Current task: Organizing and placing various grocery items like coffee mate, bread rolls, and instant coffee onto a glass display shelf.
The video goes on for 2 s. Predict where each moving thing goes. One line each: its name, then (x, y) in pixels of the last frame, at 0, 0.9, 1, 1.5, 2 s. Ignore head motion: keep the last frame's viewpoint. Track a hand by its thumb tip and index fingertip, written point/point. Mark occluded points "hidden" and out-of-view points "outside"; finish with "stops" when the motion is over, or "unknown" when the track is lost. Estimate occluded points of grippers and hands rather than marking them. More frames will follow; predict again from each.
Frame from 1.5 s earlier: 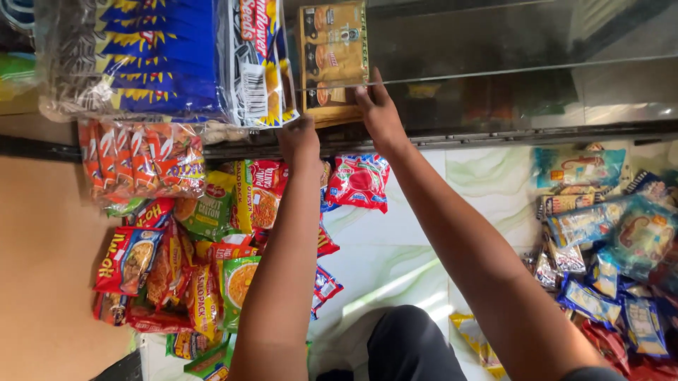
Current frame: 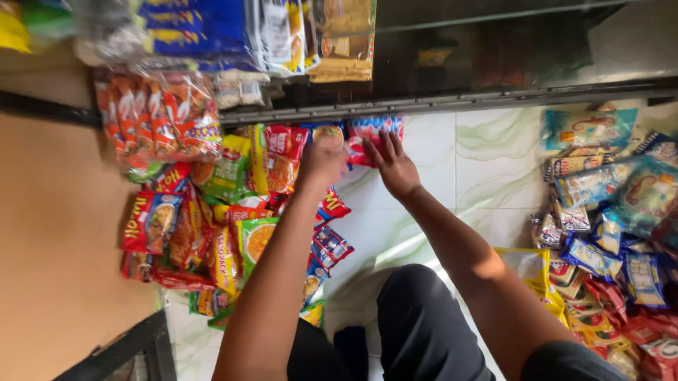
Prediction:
red Maxx candy bag: (374, 141) (370, 223) (355, 201) (398, 211) (414, 224)
left hand: (346, 149)/(335, 140) (327, 264)/(343, 213) (324, 275)/(323, 208) (361, 288)/(363, 213) (402, 297)/(401, 222)
right hand: (376, 164)/(365, 139) (385, 277)/(393, 209) (366, 269)/(384, 201) (392, 272)/(398, 219) (442, 246)/(451, 211)

